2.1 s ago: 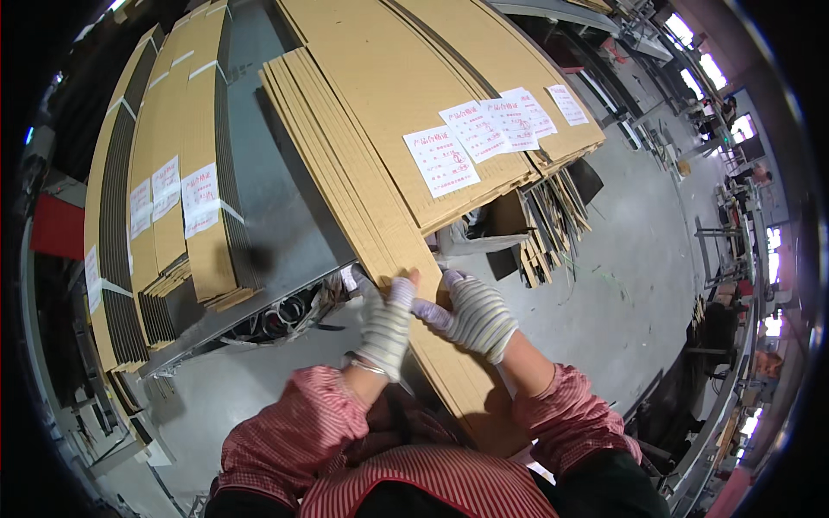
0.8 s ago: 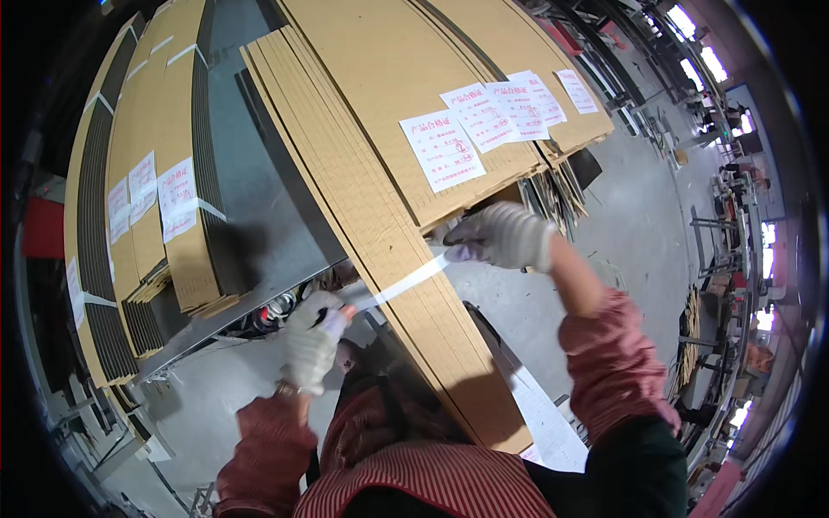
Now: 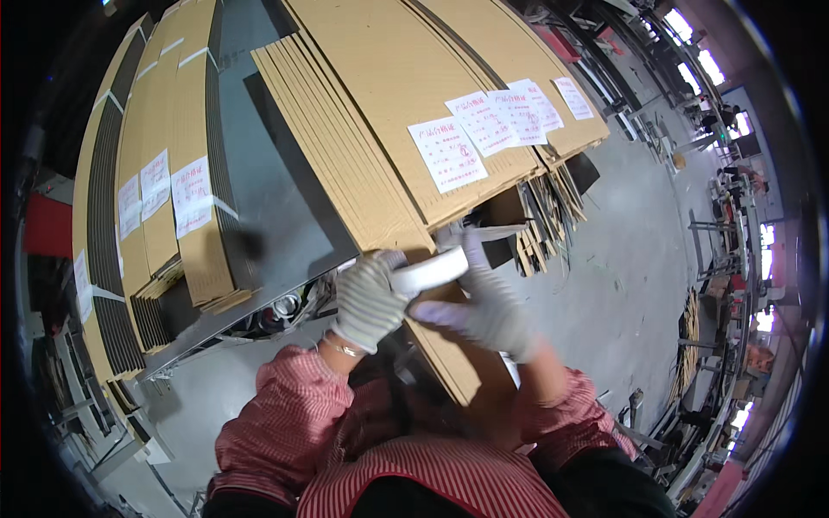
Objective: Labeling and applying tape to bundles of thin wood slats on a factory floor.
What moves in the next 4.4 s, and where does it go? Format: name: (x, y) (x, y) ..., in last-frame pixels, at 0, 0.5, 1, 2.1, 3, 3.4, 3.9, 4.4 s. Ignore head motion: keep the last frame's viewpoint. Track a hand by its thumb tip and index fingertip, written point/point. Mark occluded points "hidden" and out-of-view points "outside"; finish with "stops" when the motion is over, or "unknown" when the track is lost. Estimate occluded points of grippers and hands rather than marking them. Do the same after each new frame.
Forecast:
bundle of thin wood slats: (386, 233) (386, 233) (451, 327) (454, 352) (434, 342) (443, 346) (441, 340) (443, 366)
roll of white tape: (429, 269) hidden hidden (344, 291) (354, 291) (350, 276) (345, 264) (341, 291)
left hand: (414, 279)/(406, 259) (402, 283)/(369, 240) (413, 308)/(402, 281) (345, 291)/(347, 287) (397, 310)/(390, 306) (385, 298)/(365, 301) (381, 269)/(370, 268) (354, 295)/(345, 276)
right hand: (428, 308)/(461, 223) (444, 263)/(441, 250) (443, 306)/(458, 273) (396, 321)/(415, 242) (411, 321)/(447, 250) (415, 318)/(433, 245) (413, 309)/(423, 251) (401, 313)/(425, 236)

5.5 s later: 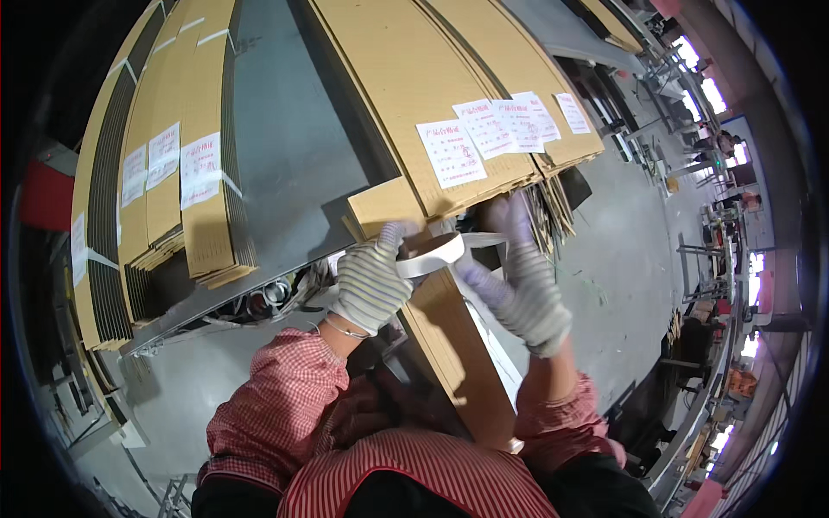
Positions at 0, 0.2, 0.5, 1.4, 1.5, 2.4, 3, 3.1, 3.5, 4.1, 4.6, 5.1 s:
bundle of thin wood slats: (449, 334) (442, 323) (241, 87) stops
bundle of thin wood slats: (369, 75) (369, 75) (369, 75) (369, 75) (369, 75) (358, 33) (380, 56) (378, 59) (390, 92) (381, 128) (394, 143) (390, 142)
roll of white tape: (430, 255) (443, 229) hidden hidden hidden hidden hidden hidden (509, 221) (507, 223) (505, 224) hidden
white paper label with red print: (451, 153) (451, 153) (451, 153) (451, 153) (451, 153) (413, 167) (395, 150) (395, 152) (421, 198) (443, 257) (438, 243) (433, 237)
left hand: (421, 262)/(405, 221) (416, 272)/(387, 203) (350, 284)/(367, 282) (451, 294)/(450, 237) (477, 387)/(506, 352) (400, 166)/(340, 121) (407, 146)/(389, 138) (408, 148)/(391, 142) (428, 192)/(408, 184) (446, 251)/(405, 234) (406, 277)/(402, 274) (385, 283)/(384, 273)
right hand: (433, 276)/(454, 198) (449, 232)/(443, 223) (418, 254)/(409, 244) (447, 250)/(447, 244) (437, 260)/(436, 252) (484, 276)/(480, 286) (454, 194)/(431, 212) (452, 198)/(432, 217) (473, 237)/(489, 210) (487, 270)/(486, 277) (503, 253)/(486, 237) (441, 275)/(455, 227)

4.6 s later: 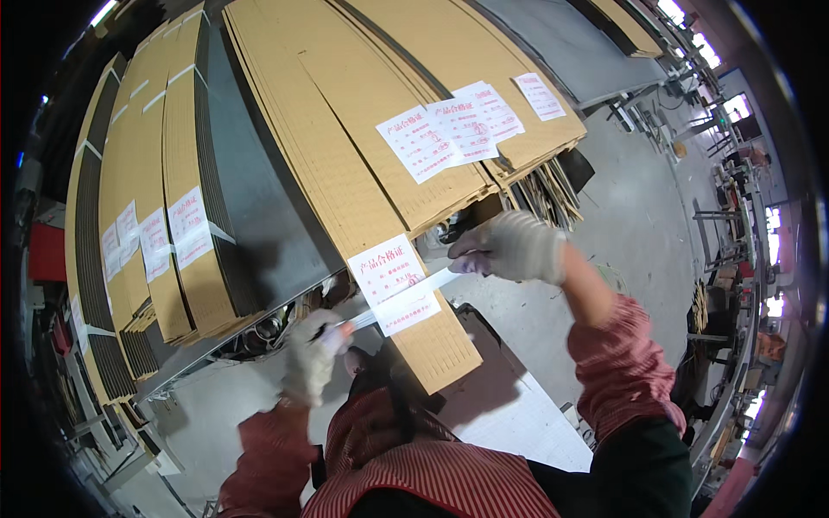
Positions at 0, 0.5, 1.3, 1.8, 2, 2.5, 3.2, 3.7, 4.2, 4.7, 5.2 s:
bundle of thin wood slats: (330, 181) (327, 180) (349, 180) (391, 254) (391, 255) (391, 258) (378, 248) (368, 236) (400, 288) (440, 334) (440, 334)
roll of white tape: (469, 254) hidden hidden hidden hidden (409, 338) (423, 282) (430, 256) (441, 257) (457, 260) (417, 276)
white paper label with red print: (394, 284) (385, 279) (534, 456) (534, 456) (534, 456) (534, 456) (534, 456) (534, 456) hidden hidden hidden
left hand: (360, 325)/(357, 321) (361, 317)/(361, 305) (421, 271)/(369, 231) (410, 293)/(361, 269) (402, 285)/(356, 267) (380, 327)/(351, 303) (358, 305)/(355, 303) (409, 293)/(379, 249) (448, 436)/(421, 365) (371, 302)/(336, 271) (391, 314)/(387, 297)
right hand: (467, 289)/(448, 271) (399, 319)/(414, 261) (443, 266)/(441, 250) (432, 310)/(445, 289) (429, 289)/(434, 267) (466, 350)/(414, 259) (398, 322)/(415, 244) (412, 280)/(408, 257) (480, 371)/(484, 354) (469, 287)/(448, 246) (431, 278)/(424, 274)

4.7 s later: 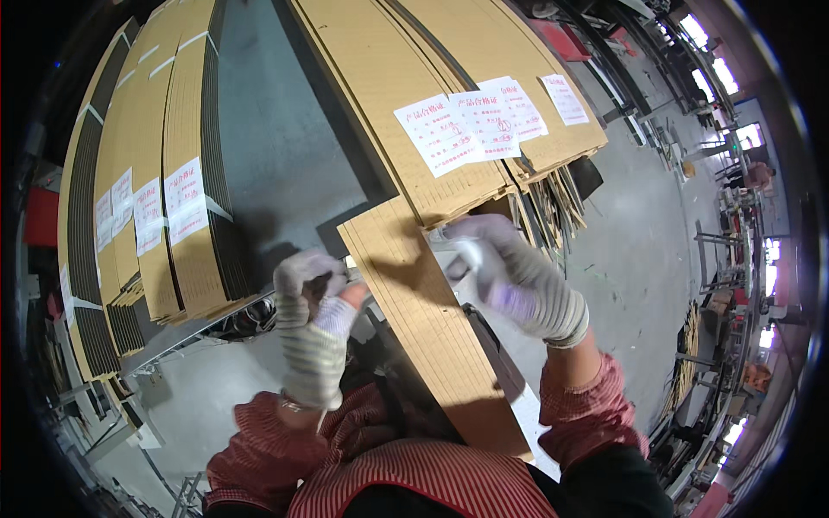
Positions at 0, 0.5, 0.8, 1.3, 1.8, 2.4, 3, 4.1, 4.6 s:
bundle of thin wood slats: (434, 334) (434, 334) (429, 357) (432, 356) (429, 353) (439, 355) (454, 347) (461, 337) (460, 328)
roll of white tape: (465, 259) (402, 269) (384, 272) (366, 275) (301, 262) (331, 302) (333, 302) (349, 310) (340, 313)
left hand: (369, 296)/(333, 261) (385, 308)/(382, 289) (356, 298)/(354, 297) (341, 270)/(355, 264) (289, 270)/(305, 273) (388, 309)/(390, 310) (387, 292)/(397, 299) (413, 330)/(416, 321) (398, 319)/(396, 318)
right hand: (477, 290)/(455, 243) (428, 274)/(421, 269) (392, 316)/(416, 232) (387, 317)/(443, 228) (383, 339)/(415, 248) (396, 319)/(415, 236) (406, 325)/(427, 240) (420, 347)/(452, 260) (436, 384)/(465, 310)

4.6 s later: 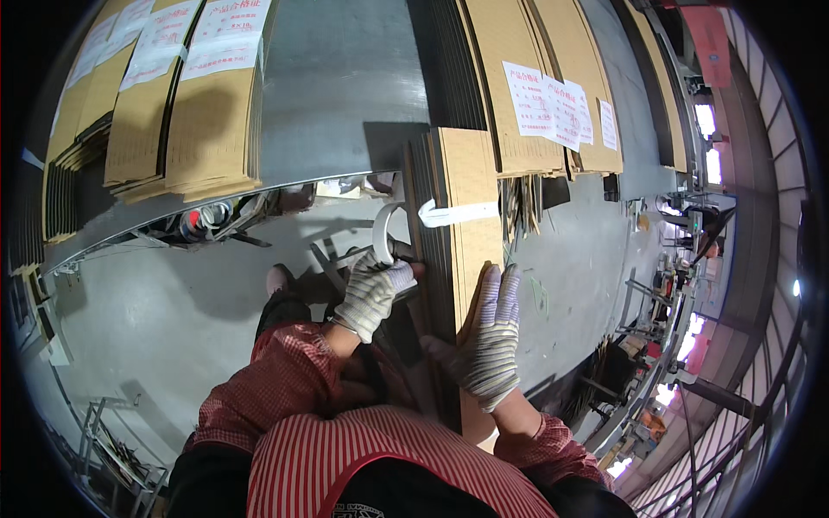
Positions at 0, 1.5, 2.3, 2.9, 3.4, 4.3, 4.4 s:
bundle of thin wood slats: (464, 285) (469, 308) (466, 296) (472, 290) (468, 303) (462, 290) (458, 290)
roll of white tape: (387, 233) (393, 280) (392, 265) (394, 235) (394, 235) hidden hidden
left hand: (399, 260)/(396, 258) (406, 278)/(402, 274) (419, 294)/(407, 273) (395, 254)/(391, 261) (457, 286)/(404, 238) (410, 207)/(400, 202) (413, 205)/(403, 202)
right hand: (435, 338)/(496, 267) (440, 359)/(505, 333) (436, 316)/(508, 280) (439, 307)/(513, 251) (479, 275)/(490, 231) (427, 314)/(500, 237) (421, 309)/(490, 236)

